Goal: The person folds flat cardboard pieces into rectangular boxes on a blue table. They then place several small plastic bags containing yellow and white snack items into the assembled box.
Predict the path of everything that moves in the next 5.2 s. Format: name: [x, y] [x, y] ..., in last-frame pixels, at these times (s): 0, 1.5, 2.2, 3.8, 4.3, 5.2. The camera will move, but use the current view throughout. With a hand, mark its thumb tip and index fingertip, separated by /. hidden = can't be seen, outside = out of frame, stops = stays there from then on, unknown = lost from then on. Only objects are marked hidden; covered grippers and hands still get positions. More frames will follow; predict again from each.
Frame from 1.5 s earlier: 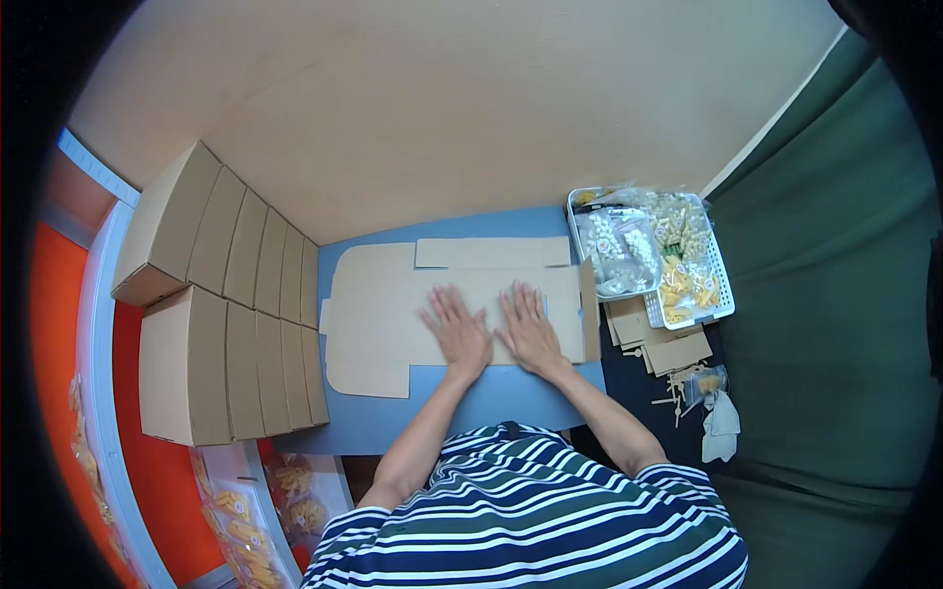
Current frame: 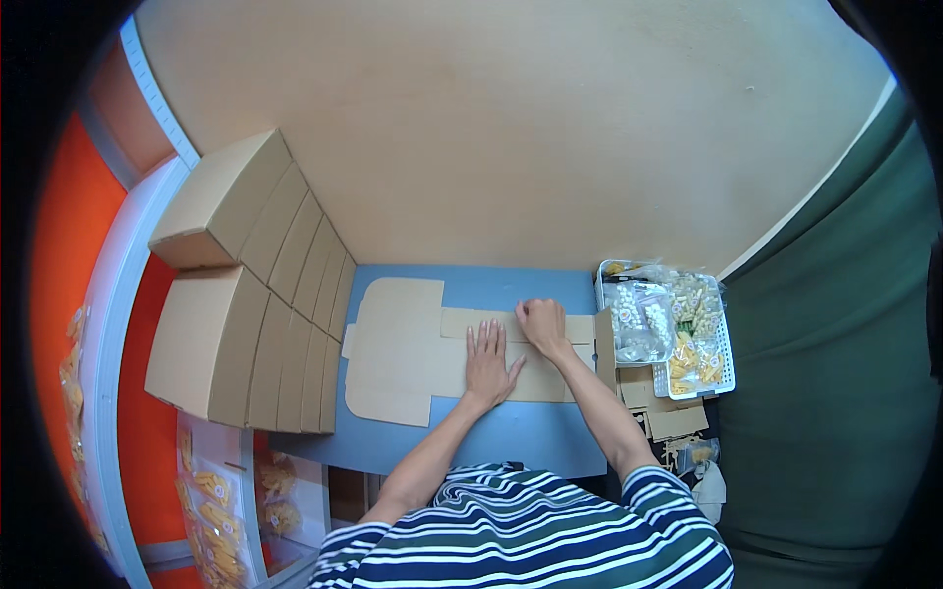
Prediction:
flat brown cardboard box blank: [474, 358] [474, 353] [490, 346] [477, 363] stops
left hand: [521, 358]/[500, 325] [510, 356]/[502, 331] [488, 298]/[477, 302] [510, 332]/[517, 301] [506, 298]/[493, 271] [534, 311]/[521, 279]
right hand: [520, 316]/[525, 318] [577, 295]/[580, 292] [574, 308]/[577, 298] [545, 311]/[546, 304] [533, 299]/[539, 284] [550, 304]/[557, 275]

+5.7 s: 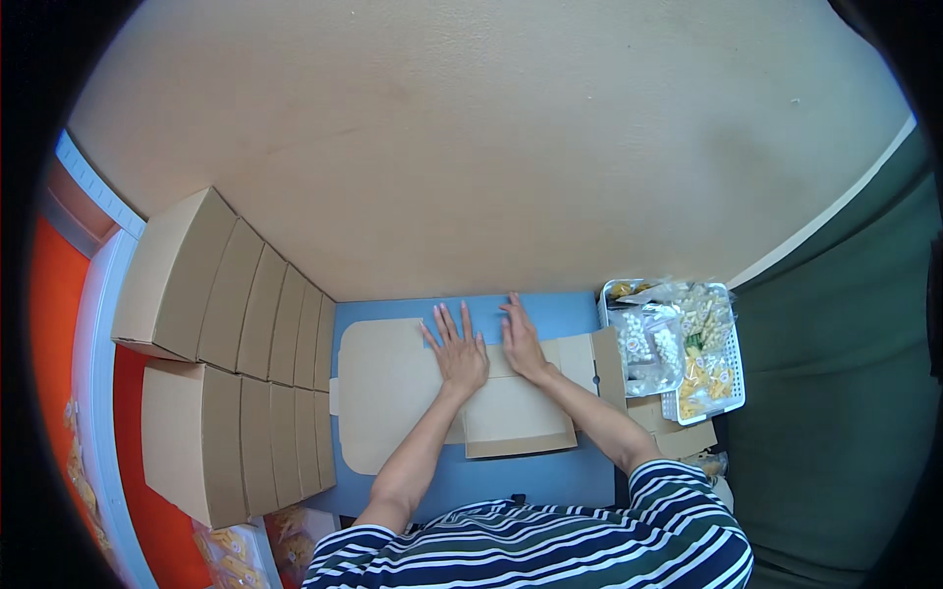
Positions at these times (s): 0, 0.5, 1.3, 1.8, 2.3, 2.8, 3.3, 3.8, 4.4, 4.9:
flat brown cardboard box blank: [471, 392] [470, 391] [471, 391] [470, 393] [464, 393] [465, 391] [483, 406] [495, 437] [498, 429] [499, 426]
left hand: [480, 335]/[459, 303] [482, 335]/[459, 306] [500, 353]/[486, 318] [501, 362]/[468, 324] [426, 392]/[402, 373] [382, 449]/[365, 453] [399, 436]/[399, 445] [438, 498]/[442, 505] [541, 427]/[529, 394] [500, 412]/[480, 379]
right hand: [504, 318]/[504, 305] [524, 323]/[537, 347] [490, 334]/[491, 314] [518, 355]/[525, 319] [578, 363]/[585, 342] [609, 420]/[615, 411] [598, 495]/[599, 477] [639, 459]/[650, 444] [520, 513]/[520, 500] [516, 506]/[532, 474]

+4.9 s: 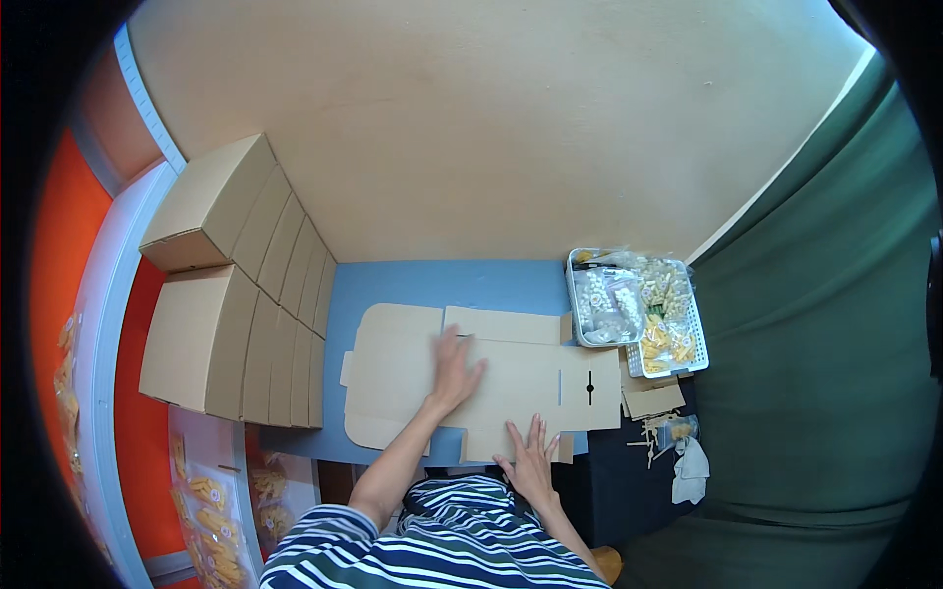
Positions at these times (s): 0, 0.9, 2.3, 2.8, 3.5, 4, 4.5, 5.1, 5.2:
flat brown cardboard box blank: [480, 381] [457, 381] [485, 377] [472, 373] [478, 380] [482, 374] [478, 372] [471, 379] [474, 379]
left hand: [482, 365]/[465, 334] [368, 416]/[358, 425] [456, 439]/[431, 404] [411, 438]/[407, 397] [460, 456]/[442, 413] [434, 448]/[410, 415] [428, 455]/[413, 421] [439, 346]/[429, 311] [437, 343]/[423, 309]
right hand: [496, 457]/[512, 426] [455, 455]/[470, 412] [529, 369]/[495, 367] [427, 407]/[422, 385] [511, 311]/[515, 300] [430, 393]/[431, 361] [407, 322]/[426, 293] [381, 419]/[393, 430] [385, 419]/[400, 434]

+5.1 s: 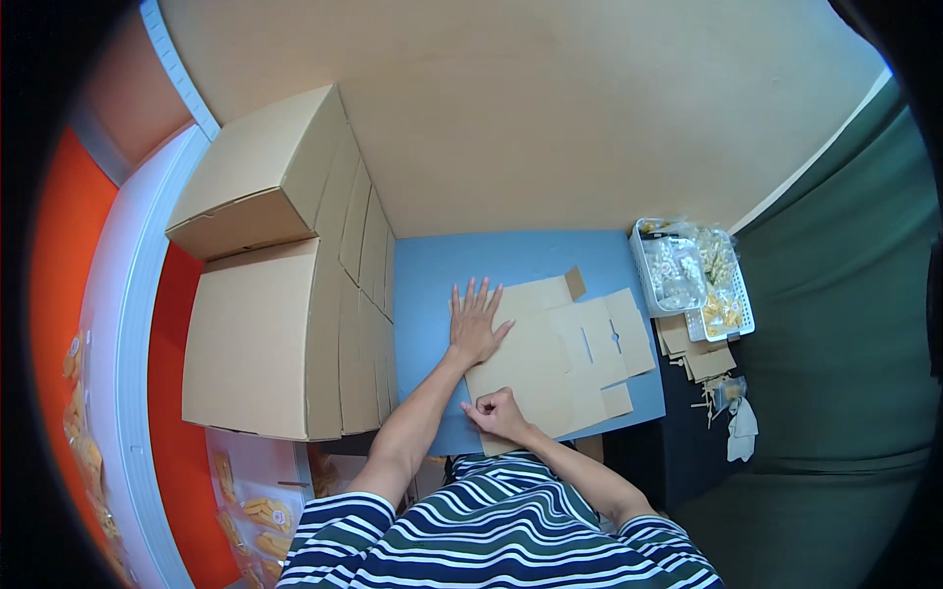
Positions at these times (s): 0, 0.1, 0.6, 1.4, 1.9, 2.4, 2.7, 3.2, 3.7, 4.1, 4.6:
left hand: [513, 322]/[498, 286] [511, 320]/[492, 284] [498, 319]/[493, 309] [513, 369]/[467, 340] [512, 367]/[465, 338] [516, 368]/[482, 335] [516, 369]/[500, 333] [517, 375]/[498, 337] [515, 374]/[497, 334] [520, 370]/[497, 328] [443, 371]/[432, 362]
right hand: [462, 406]/[475, 416] [464, 405]/[481, 419] [498, 370]/[504, 378] [523, 375]/[549, 335] [540, 339]/[546, 331] [553, 342]/[551, 344] [534, 353]/[534, 324] [510, 358]/[519, 319] [497, 355]/[497, 314] [504, 347]/[509, 305] [529, 353]/[539, 336]

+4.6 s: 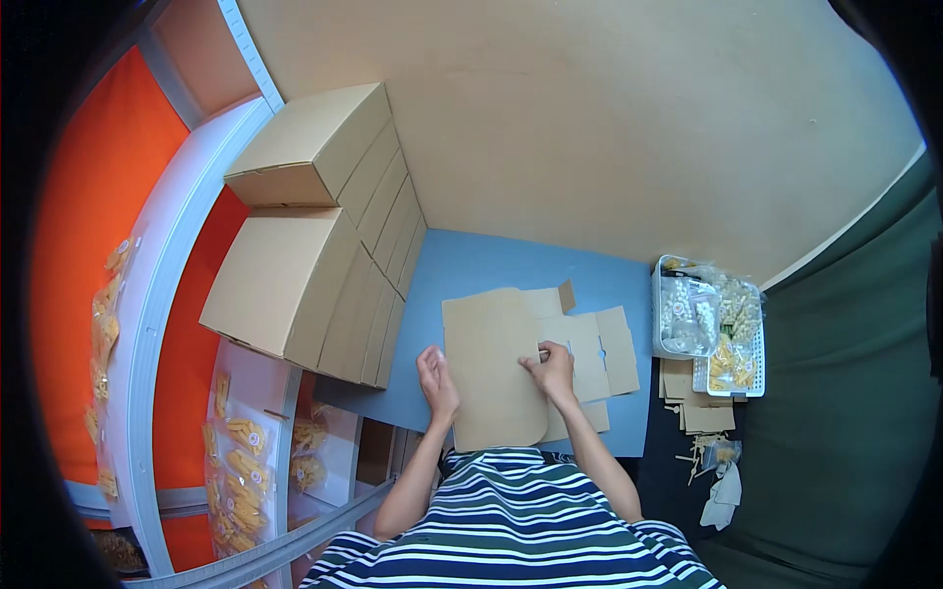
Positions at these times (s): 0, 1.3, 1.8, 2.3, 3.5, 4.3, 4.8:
flat brown cardboard box blank: [528, 365] [576, 355] [588, 367] [587, 370] [550, 354] [548, 350] [551, 342]
left hand: [439, 354]/[434, 344] [486, 400]/[480, 404] [550, 389]/[536, 349] [583, 401]/[574, 355] [544, 385]/[537, 339] [553, 362]/[541, 318] [564, 324]/[536, 275]
right hand: [523, 359]/[538, 346] [627, 350]/[629, 346] [625, 369]/[629, 368] [639, 373]/[649, 368] [601, 354]/[606, 353] [559, 360]/[581, 329] unknown

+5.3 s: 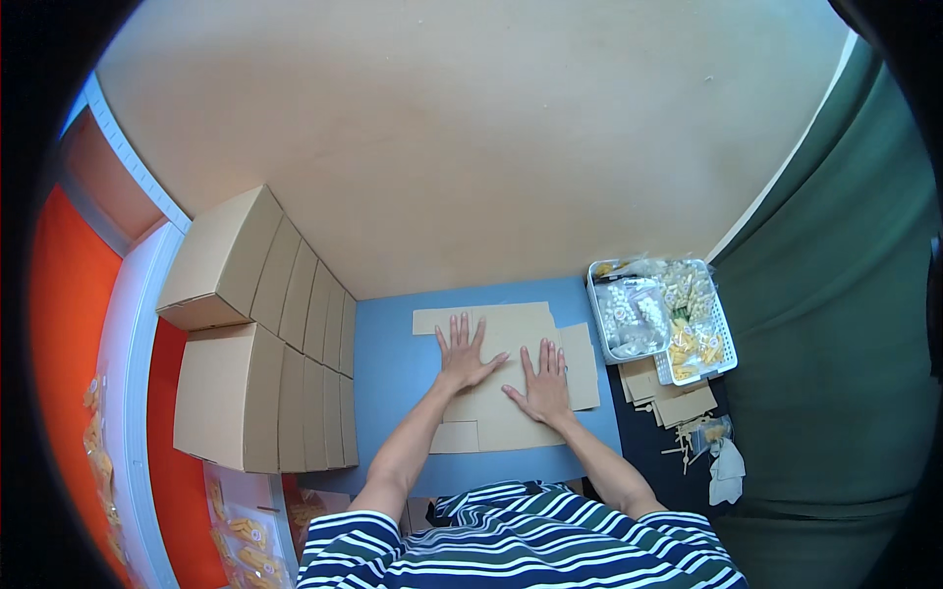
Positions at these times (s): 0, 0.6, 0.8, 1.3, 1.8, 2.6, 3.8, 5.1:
left hand: [505, 359]/[476, 318] [493, 386]/[473, 357] [489, 377]/[473, 353] [513, 380]/[480, 346] [496, 427]/[501, 346] [510, 360]/[487, 318] [498, 388]/[457, 361] [506, 376]/[469, 339]

